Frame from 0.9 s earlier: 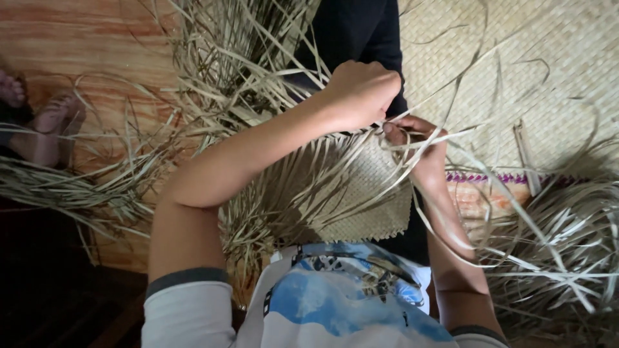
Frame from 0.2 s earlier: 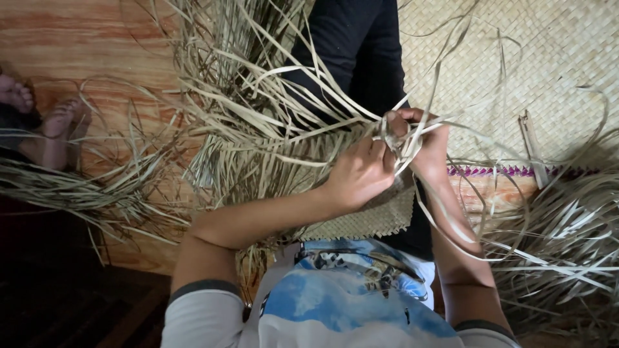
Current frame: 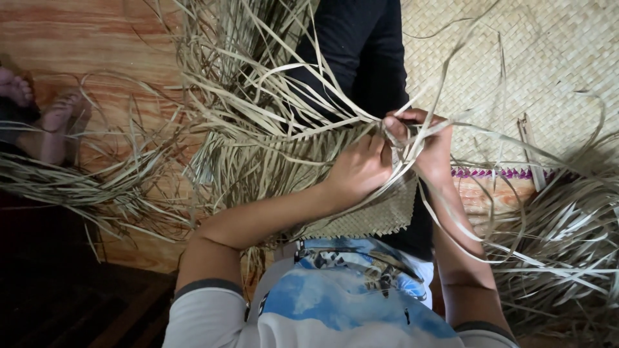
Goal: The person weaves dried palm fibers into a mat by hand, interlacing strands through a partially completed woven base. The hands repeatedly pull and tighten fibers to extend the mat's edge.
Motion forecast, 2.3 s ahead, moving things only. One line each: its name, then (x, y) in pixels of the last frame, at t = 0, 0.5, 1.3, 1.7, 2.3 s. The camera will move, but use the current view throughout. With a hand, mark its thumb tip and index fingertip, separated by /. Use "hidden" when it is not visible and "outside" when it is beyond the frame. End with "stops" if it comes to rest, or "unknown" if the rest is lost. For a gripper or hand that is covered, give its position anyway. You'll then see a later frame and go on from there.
bunch of long dried palm strands: (412, 150) (408, 145) (409, 140) (405, 137) (425, 158)
left hand: (381, 152)/(380, 155) (363, 134)/(356, 126) (375, 162)/(370, 150) (381, 159)/(373, 132) (406, 191)/(422, 172)
right hand: (382, 119)/(390, 115) (378, 118)/(390, 114) (374, 121)/(386, 117) (374, 116)/(387, 112) (390, 106)/(389, 107)

